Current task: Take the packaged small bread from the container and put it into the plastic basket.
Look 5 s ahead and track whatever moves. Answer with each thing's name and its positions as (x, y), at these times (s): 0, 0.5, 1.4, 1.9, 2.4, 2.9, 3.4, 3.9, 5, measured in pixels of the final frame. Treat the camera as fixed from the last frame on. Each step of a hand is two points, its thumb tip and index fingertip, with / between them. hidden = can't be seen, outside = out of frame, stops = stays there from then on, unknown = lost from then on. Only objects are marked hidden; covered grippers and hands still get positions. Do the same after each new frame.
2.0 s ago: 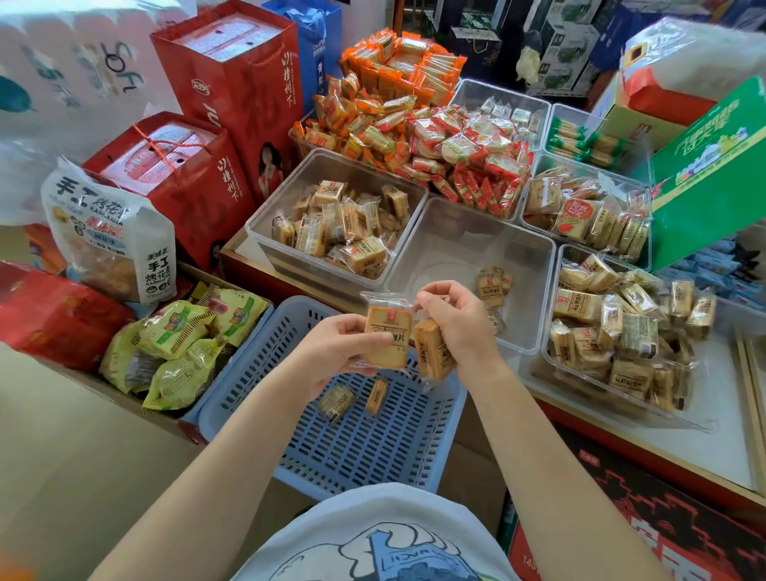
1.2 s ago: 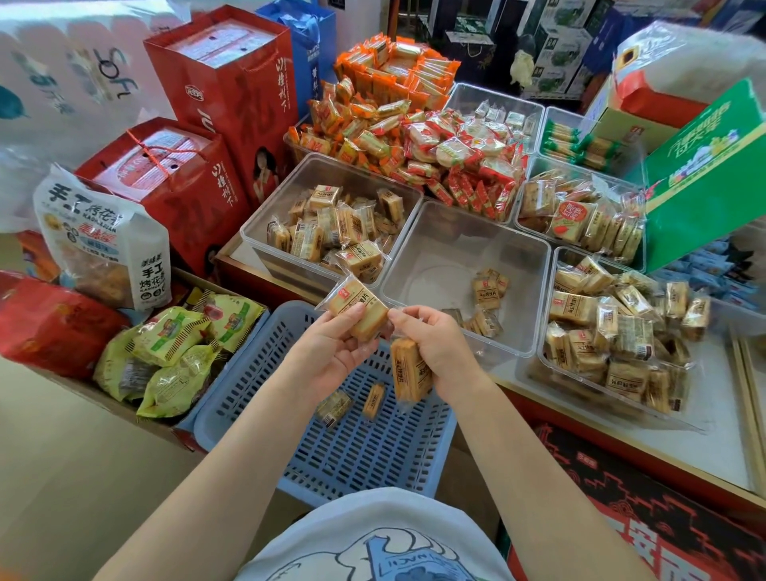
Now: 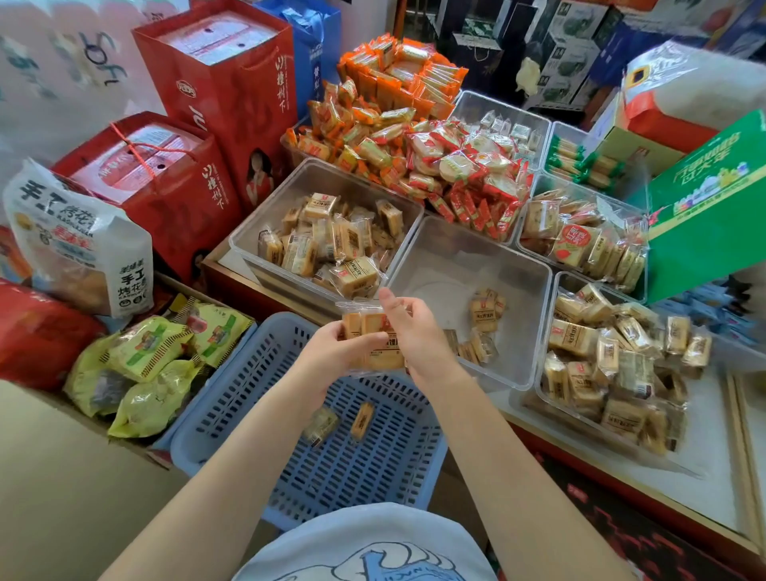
small bread packet in clear wrap: (358, 335) (330, 268) (320, 244) stops
small bread packet in clear wrap: (383, 340) (364, 265) (349, 241) stops
small bread packet in clear wrap: (450, 341) (450, 341) (450, 341) (450, 341) (444, 349) (445, 333) (476, 336) (463, 353) (451, 318)
small bread packet in clear wrap: (479, 349) (479, 349) (479, 349) (479, 349) (479, 349) (479, 349) (479, 349) (468, 363) (456, 294)
left hand: (386, 327)/(378, 327) (327, 255)/(329, 254) (333, 244)/(303, 218) (432, 331)/(409, 295) (442, 334)/(409, 290) (442, 332)/(410, 288) (453, 340)/(425, 296) (453, 338)/(425, 296) (452, 304)/(425, 297)
right hand: (382, 285)/(381, 304) (359, 259)/(358, 263) (371, 243)/(376, 235) (439, 327)/(450, 318) (435, 340)/(435, 334) (436, 319)/(445, 321) (461, 341)/(467, 338) (455, 345)/(462, 339) (448, 292)/(453, 307)

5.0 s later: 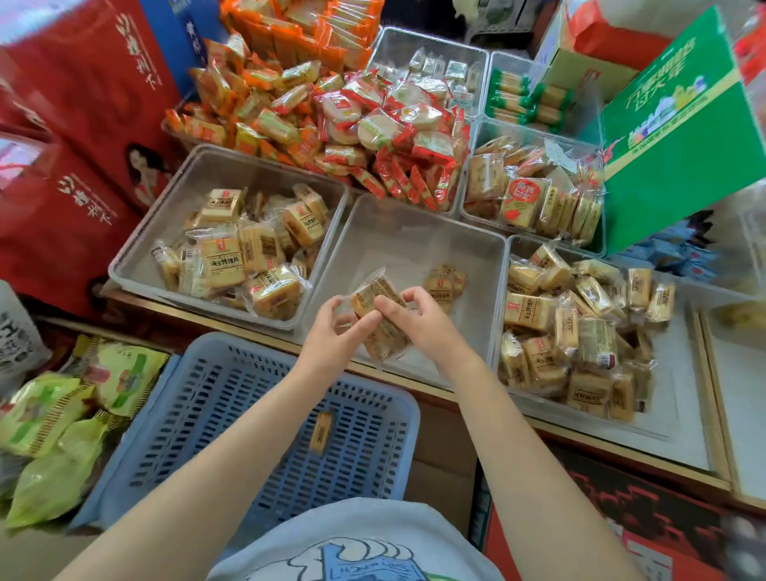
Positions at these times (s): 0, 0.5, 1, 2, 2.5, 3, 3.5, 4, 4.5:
small bread packet in clear wrap: (381, 329) (269, 451) (237, 541) (246, 519) (224, 448) (232, 453) (218, 436) (225, 445) (221, 442)
small bread packet in clear wrap: (381, 302) (334, 407) (301, 520) (313, 506) (309, 518) (306, 513) (302, 517) (300, 488) (265, 506)
left hand: (379, 313)/(355, 302) (270, 411)/(279, 408) (257, 472)/(256, 488) (254, 467)/(266, 456) (232, 452)/(227, 428) (242, 449)/(249, 441) (256, 474)/(250, 418) (272, 495)/(241, 416) (270, 485)/(227, 425)
right hand: (372, 300)/(386, 311) (332, 403)/(329, 396) (274, 458)/(273, 464) (289, 441)/(292, 454) (270, 450)/(277, 454) (277, 449)/(283, 454) (272, 454)/(276, 456) (286, 414)/(293, 426) (278, 443)/(276, 450)

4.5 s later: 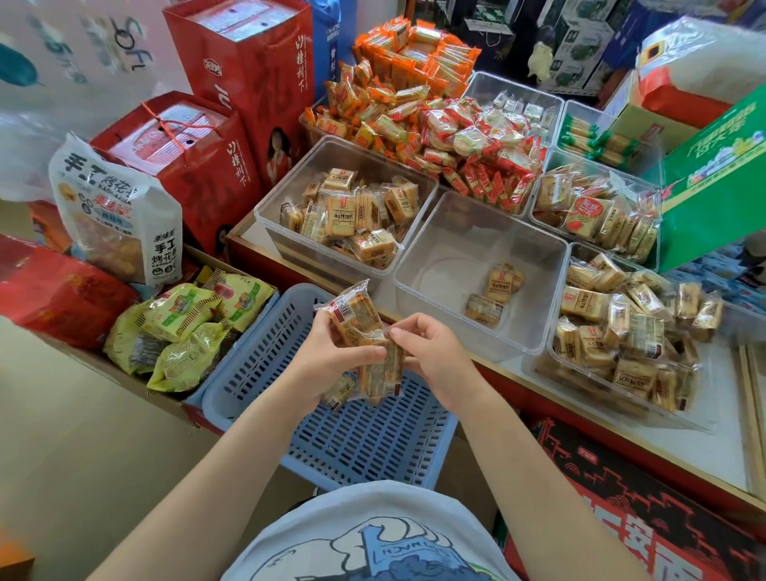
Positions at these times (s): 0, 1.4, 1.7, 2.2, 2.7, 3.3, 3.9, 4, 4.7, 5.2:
small bread packet in clear wrap: (356, 316) (349, 312) (353, 313) (360, 282) (364, 233) (341, 194) (326, 211) stops
small bread packet in clear wrap: (381, 368) (365, 304) (368, 307) (379, 277) (392, 240) (382, 170) (344, 212) stops
small bread packet in clear wrap: (483, 310) (483, 310) (483, 310) (483, 310) (483, 310) (483, 310) (483, 310) (483, 310) (477, 309) (470, 299)
left hand: (385, 355)/(354, 312) (367, 301)/(364, 307) (378, 309)/(376, 311) (378, 272)/(365, 274) (368, 227)/(360, 229) (355, 200)/(346, 177) (366, 216)/(344, 188) (373, 220)/(354, 189) (445, 282)/(436, 244) (449, 284)/(438, 248)
right hand: (392, 330)/(389, 336) (397, 312)/(392, 320) (396, 317)/(396, 319) (408, 292)/(410, 297) (392, 234)/(390, 244) (387, 192)/(390, 181) (382, 205)/(388, 196) (408, 214)/(413, 208) (477, 303)/(508, 310) (461, 291)/(478, 297)

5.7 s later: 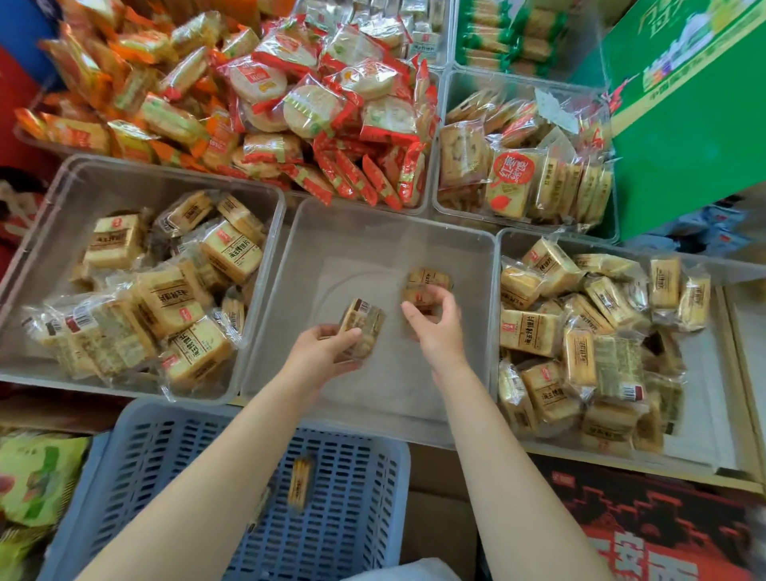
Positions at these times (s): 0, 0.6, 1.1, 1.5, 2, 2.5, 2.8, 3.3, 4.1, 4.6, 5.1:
small bread packet in clear wrap: (360, 328) (340, 321) (280, 406) outside outside outside outside outside outside outside outside
small bread packet in clear wrap: (421, 300) (398, 310) (341, 367) (314, 515) outside outside outside outside outside outside outside
left hand: (359, 334)/(347, 335) (344, 327)/(339, 322) (314, 388)/(323, 374) (223, 543)/(262, 506) outside outside outside outside outside outside outside
right hand: (402, 301)/(420, 288) (394, 303)/(406, 306) (328, 361)/(314, 358) (242, 531)/(261, 447) outside outside outside outside outside outside outside

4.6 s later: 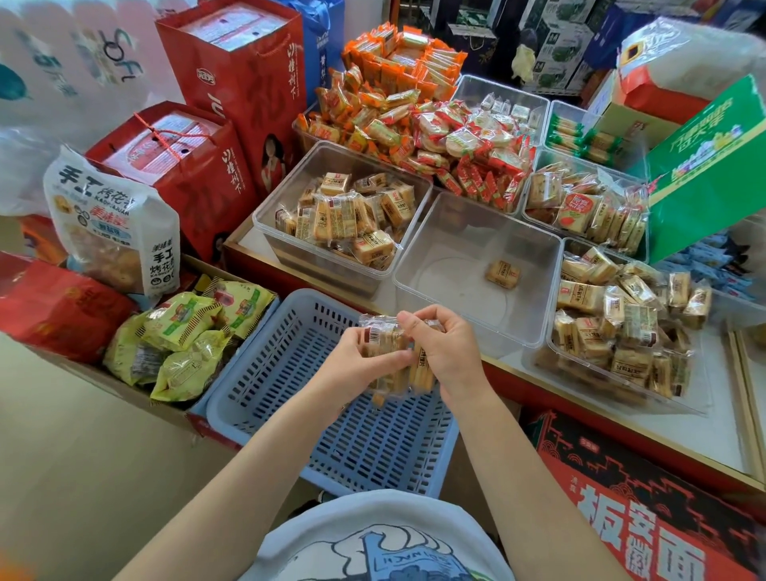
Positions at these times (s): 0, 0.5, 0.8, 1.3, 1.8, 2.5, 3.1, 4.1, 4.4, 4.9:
small bread packet in clear wrap: (385, 356) (371, 338) (376, 344) (371, 329) (386, 340) (385, 339) (398, 344) (352, 211) (348, 193) (321, 188)
small bread packet in clear wrap: (423, 362) (425, 362) (429, 361) (406, 365) (423, 339) (410, 343) (414, 338) (382, 207) (373, 184) (366, 178)
left hand: (418, 352)/(385, 336) (358, 311)/(391, 326) (378, 315)/(401, 330) (385, 318)/(379, 316) (417, 327)/(412, 334) (433, 345)/(400, 326) (436, 321)/(421, 326) (380, 180)/(357, 199) (359, 172)/(346, 169) (349, 196)/(335, 179)
right hand: (402, 313)/(405, 324) (407, 310)/(397, 314) (403, 301)/(400, 311) (390, 309)/(396, 313) (416, 280)/(416, 289) (422, 306)/(412, 309) (425, 296)/(428, 297) (401, 218)/(399, 217) (379, 185)/(386, 184) (373, 194)/(378, 183)

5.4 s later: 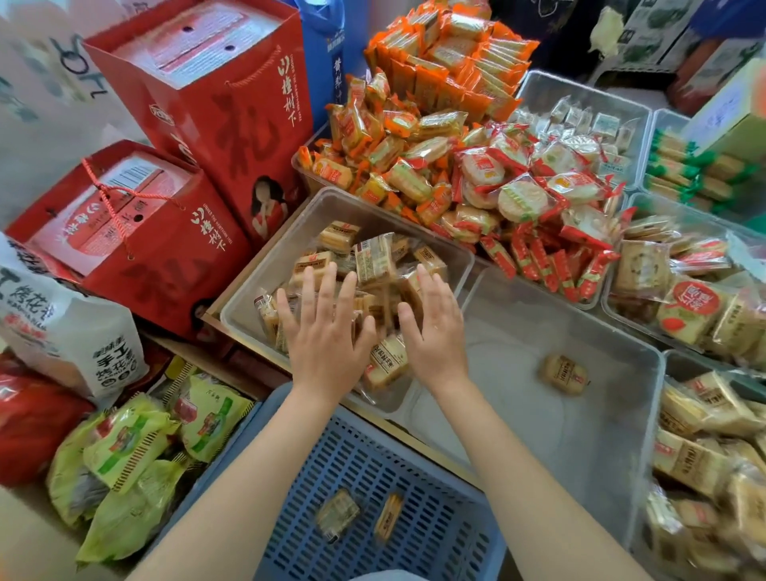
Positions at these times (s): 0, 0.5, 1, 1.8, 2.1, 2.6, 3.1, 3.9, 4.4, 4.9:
small bread packet in clear wrap: (564, 374) (559, 373) (532, 364) (478, 504) (456, 567) outside outside outside outside outside
left hand: (365, 312)/(347, 277) (489, 400)/(468, 346) (491, 399)/(470, 344) (455, 490)/(454, 470) (416, 566)/(425, 543) outside outside outside outside outside
right hand: (400, 301)/(414, 265) (550, 369)/(577, 372) (522, 363)/(549, 369) (516, 485)/(486, 486) (508, 551)/(460, 550) outside outside outside outside (465, 566)/(455, 572)

